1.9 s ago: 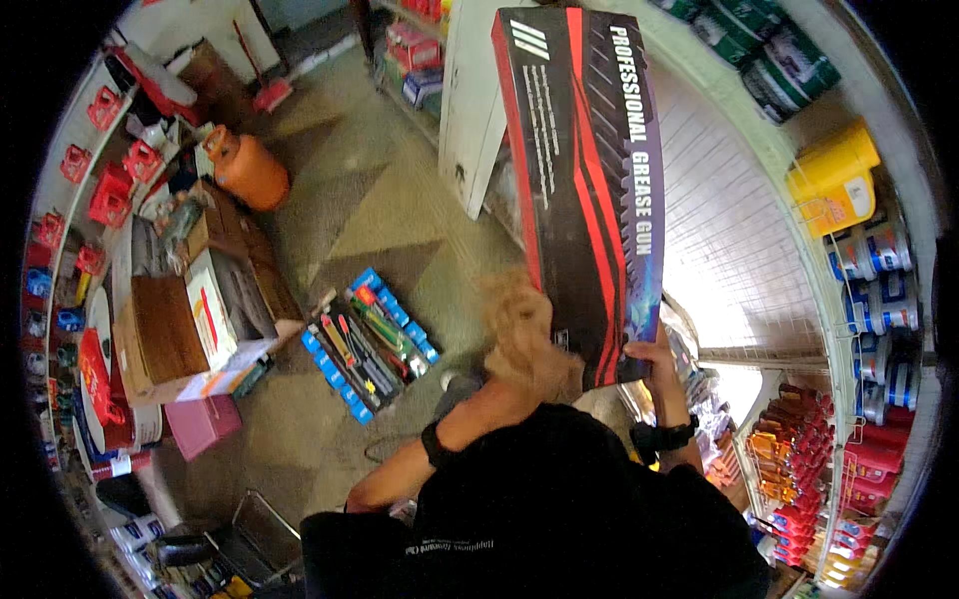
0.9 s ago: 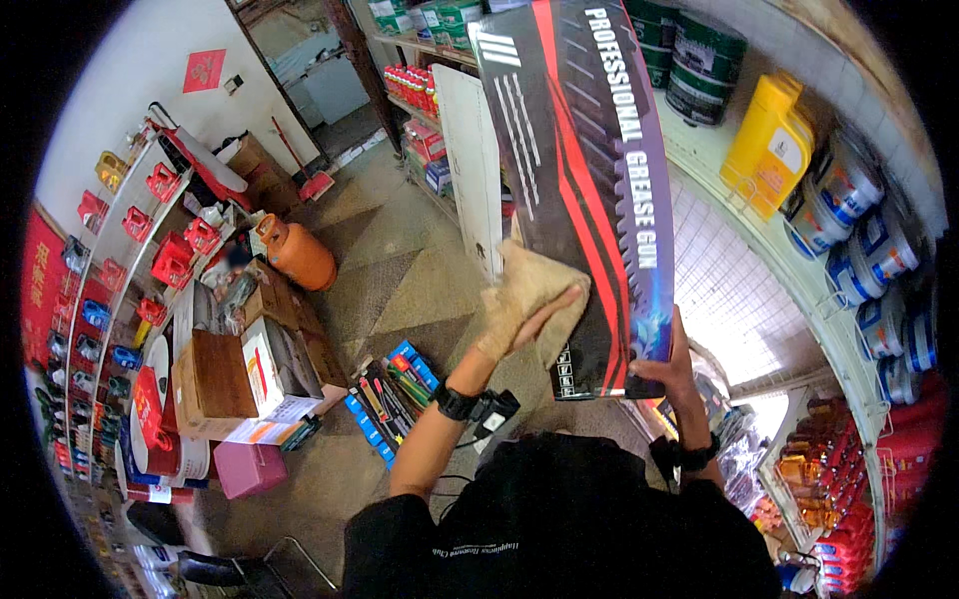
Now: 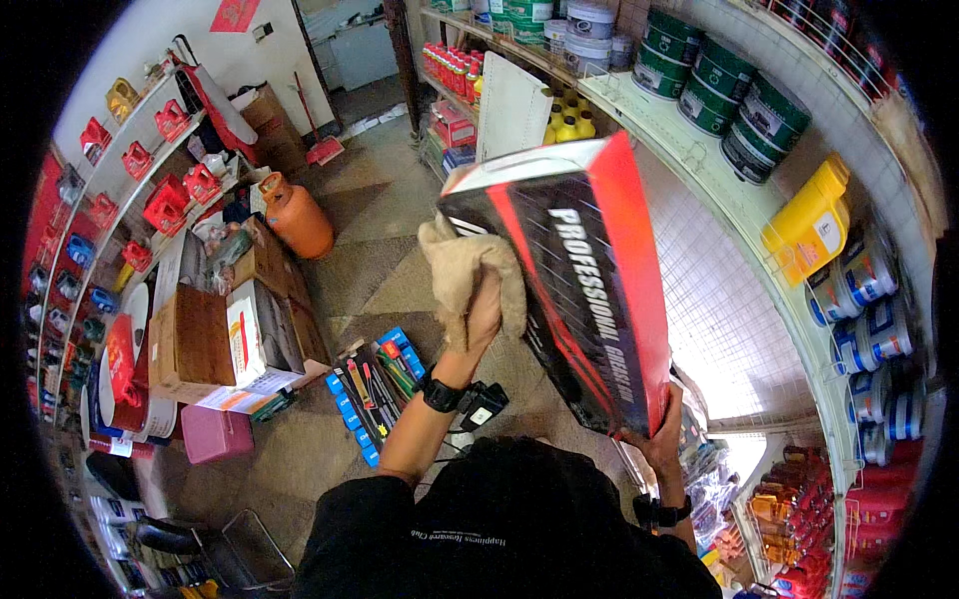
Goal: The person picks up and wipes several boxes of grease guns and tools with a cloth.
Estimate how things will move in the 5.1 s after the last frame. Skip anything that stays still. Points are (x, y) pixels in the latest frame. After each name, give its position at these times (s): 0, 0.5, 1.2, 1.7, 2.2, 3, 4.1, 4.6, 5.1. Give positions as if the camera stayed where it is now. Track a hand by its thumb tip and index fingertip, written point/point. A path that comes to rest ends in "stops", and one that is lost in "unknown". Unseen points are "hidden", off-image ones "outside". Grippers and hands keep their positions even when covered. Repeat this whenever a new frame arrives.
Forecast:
black and red grease gun box: (577, 292) (553, 228) (558, 228) (526, 309) (545, 412) (535, 404) (556, 371) (555, 383) (543, 388)
tan cloth: (468, 270) (515, 325) (535, 301) (532, 290) (442, 380) (381, 360) (512, 384) (497, 403) (485, 415)
left hand: (498, 268)/(500, 250) (551, 343)/(551, 334) (567, 353)/(578, 334) (597, 371)/(598, 323) (455, 363)/(450, 359) (344, 387)/(358, 364) (528, 421)/(549, 403) (492, 452)/(505, 435) (488, 470)/(497, 446)
right hand: (618, 432)/(659, 384) (595, 411)/(650, 354) (594, 389)/(646, 343) (609, 399)/(635, 354) (614, 453)/(600, 408) (608, 458)/(621, 409) (580, 382)/(574, 393) (572, 394)/(570, 401) (562, 389)/(560, 396)

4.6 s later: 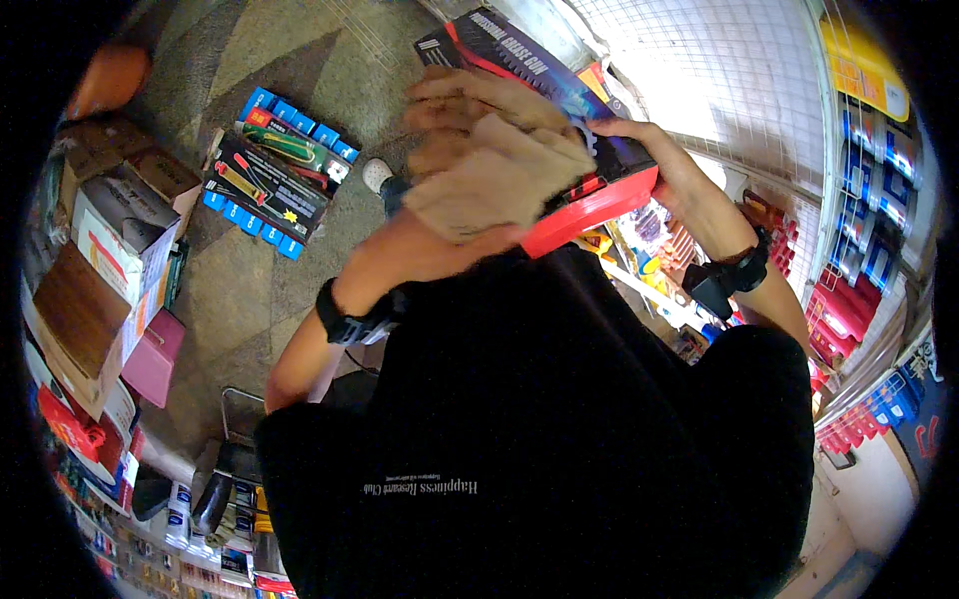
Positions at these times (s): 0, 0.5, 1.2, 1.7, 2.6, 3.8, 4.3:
black and red grease gun box: (562, 105) (546, 113) (481, 124) (434, 98) (370, 94) (395, 91) (380, 84)
tan cloth: (494, 157) (479, 182) (416, 182) (386, 156) (356, 124) (359, 90) (383, 117)
left hand: (517, 246)/(523, 208) (522, 278)/(513, 228) (480, 236)/(470, 197) (467, 210)/(442, 156) (397, 105)/(385, 105) (374, 77)/(373, 76) (393, 112)/(400, 114)
right hand: (601, 125)/(584, 130) (589, 119)/(572, 124) (517, 127)/(512, 136) (462, 99)/(460, 109) (376, 89)/(379, 96) (375, 58)/(381, 53) (370, 51)/(381, 56)

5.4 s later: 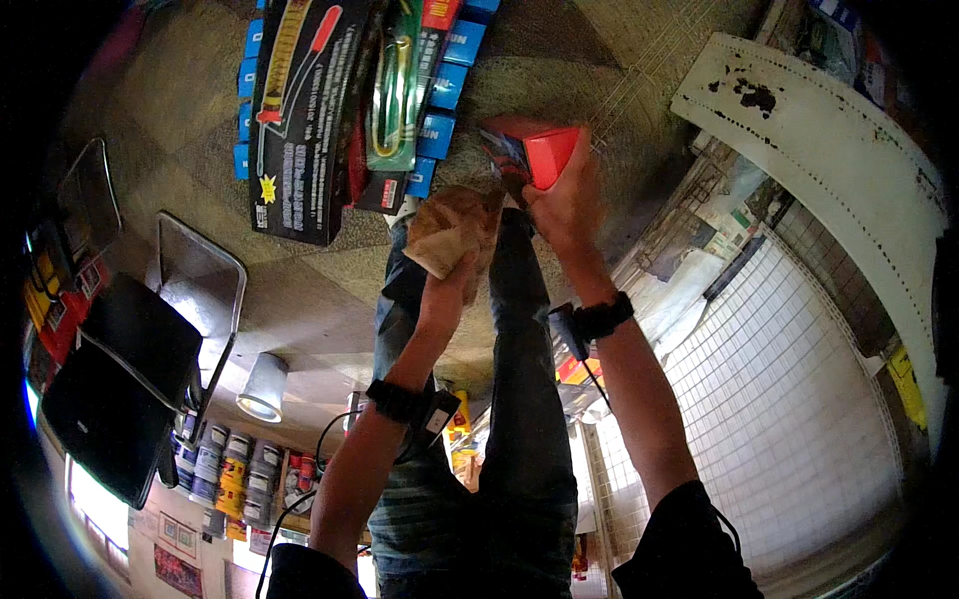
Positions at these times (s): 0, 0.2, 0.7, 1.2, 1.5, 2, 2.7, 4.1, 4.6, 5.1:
black and red grease gun box: (524, 154) (513, 158) (510, 108) (491, 108) (481, 96) stops
tan cloth: (450, 232) (407, 251) (377, 293) (349, 288) (310, 297) (315, 426) outside outside outside outside
left hand: (466, 256)/(456, 245) (426, 283)/(421, 271) (379, 319)/(385, 314) (328, 327)/(341, 305) (280, 333)/(290, 307) (328, 479)/(316, 441) outside outside outside outside
right hand: (532, 185)/(585, 130) (535, 182)/(516, 124) (508, 137)/(451, 136) (506, 125)/(469, 79) (488, 195)/(501, 137) (375, 460)/(382, 432) outside/(534, 592) outside outside outside

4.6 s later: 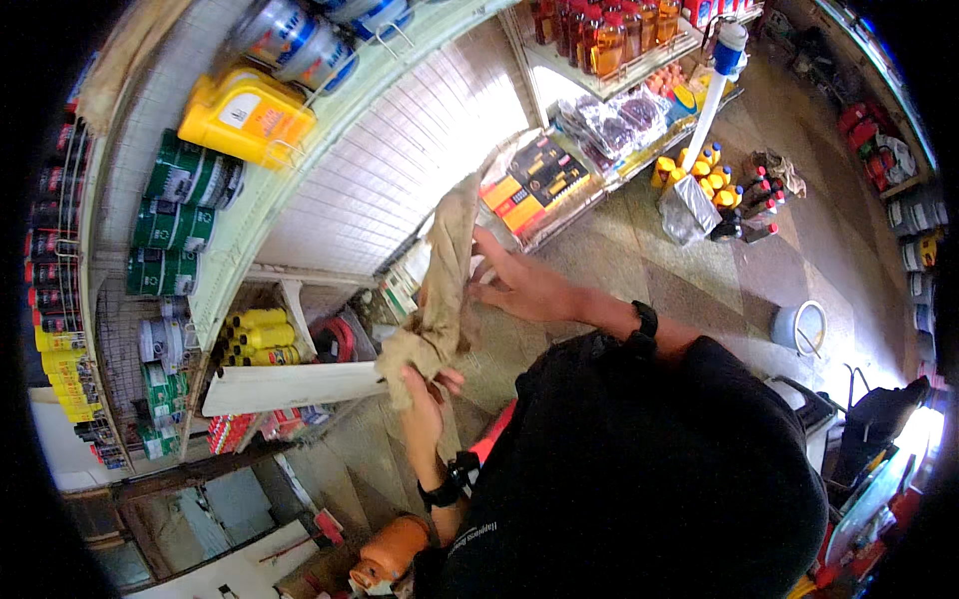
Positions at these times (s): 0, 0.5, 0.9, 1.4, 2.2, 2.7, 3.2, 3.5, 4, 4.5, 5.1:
tan cloth: (442, 292) (545, 250) (591, 269) (554, 253) (472, 299) (443, 218) (465, 237) (474, 269) (462, 263) (382, 332) (368, 313)
left hand: (410, 372)/(454, 367) (472, 328)/(476, 316) (646, 292)/(621, 257) (540, 295)/(521, 273) (457, 315)/(457, 314) (478, 313)/(458, 301) (433, 282)/(444, 269) (450, 294)/(445, 282) (422, 315)/(415, 301) (372, 340)/(377, 327) (390, 325)/(388, 313)
right hand: (470, 299)/(465, 238) (579, 225)/(579, 189) (579, 243)/(583, 220) (551, 258)/(553, 231) (479, 315)/(472, 309) (428, 283)/(418, 270) (457, 267)/(455, 240) (462, 283)/(461, 259) (484, 300)/(482, 282) (385, 351)/(380, 336) (321, 271)/(320, 251)

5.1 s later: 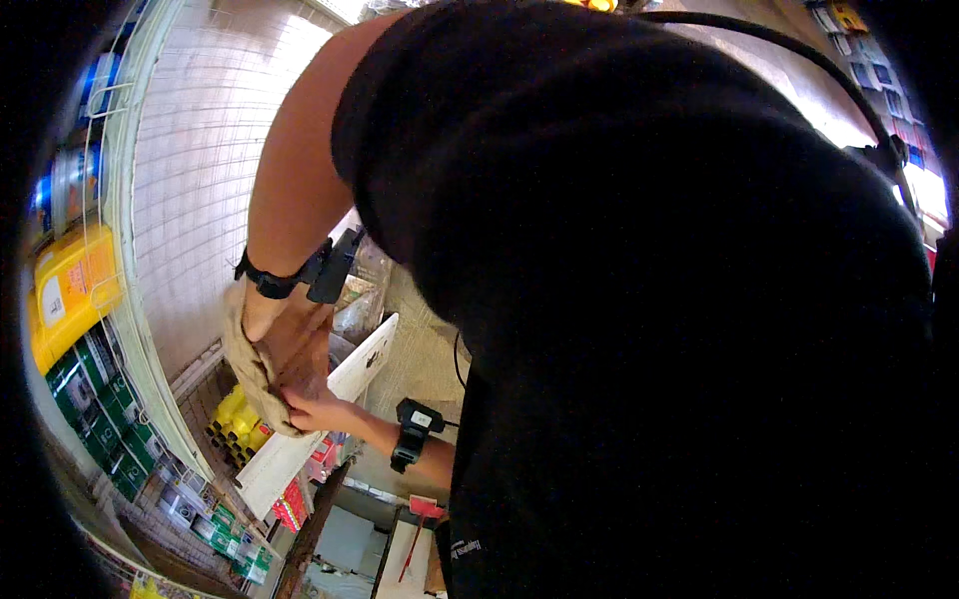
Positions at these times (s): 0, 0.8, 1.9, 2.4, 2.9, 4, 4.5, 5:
tan cloth: (277, 359) (460, 101) (441, 136) (452, 127) (417, 93) (409, 90) (418, 66) (387, 114)
left hand: (308, 349)/(302, 334) (389, 176)/(382, 165) (416, 161)/(410, 151) (448, 121)/(441, 116) (382, 129)/(380, 135) (393, 115)/(380, 105) (407, 87)/(395, 79) (398, 140)/(390, 135)
right hand: (204, 369)/(191, 350) (465, 106)/(468, 83) (443, 162)/(439, 145) (460, 136)/(454, 124) (428, 94)/(420, 81) (412, 95)/(401, 93) (416, 57)/(412, 54) (388, 119)/(383, 119)

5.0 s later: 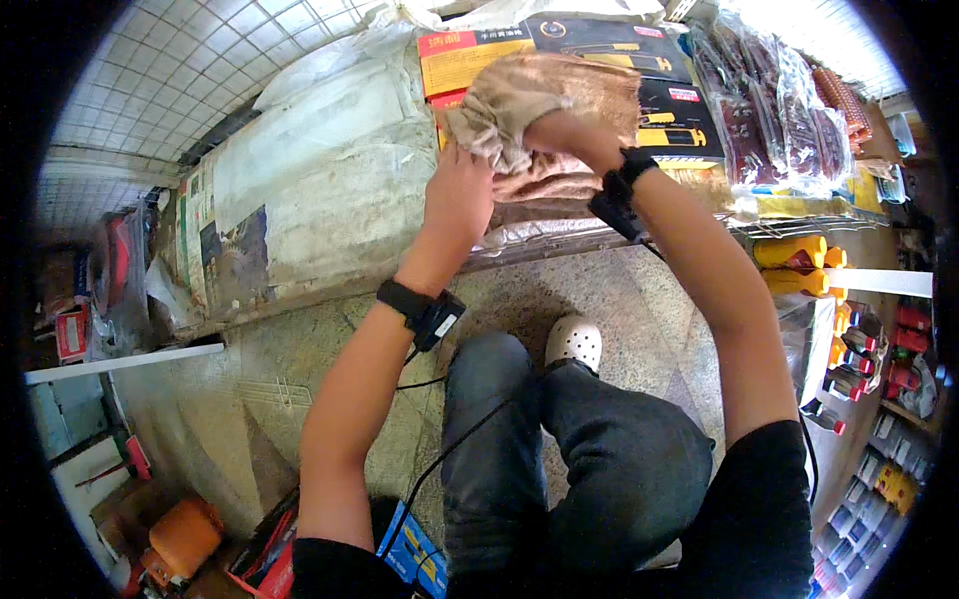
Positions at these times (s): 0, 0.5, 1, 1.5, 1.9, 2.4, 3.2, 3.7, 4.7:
tan cloth: (532, 120) (550, 104) (499, 94) (576, 100) (600, 95) (590, 96) (493, 131) (509, 142) (537, 161)
left hand: (483, 179)/(486, 153) (495, 105)/(459, 83) (491, 111)/(465, 108) (543, 133)/(544, 97) (575, 117)/(563, 75) (521, 139)/(532, 111) (473, 210)/(470, 202) (470, 180)/(449, 149) (488, 147)/(467, 130)
right hand: (521, 128)/(514, 118) (578, 77)/(576, 71) (449, 76)/(449, 80) (623, 74)/(616, 63) (631, 60)/(630, 57) (591, 85)/(581, 60) (498, 145)/(474, 121) unknown

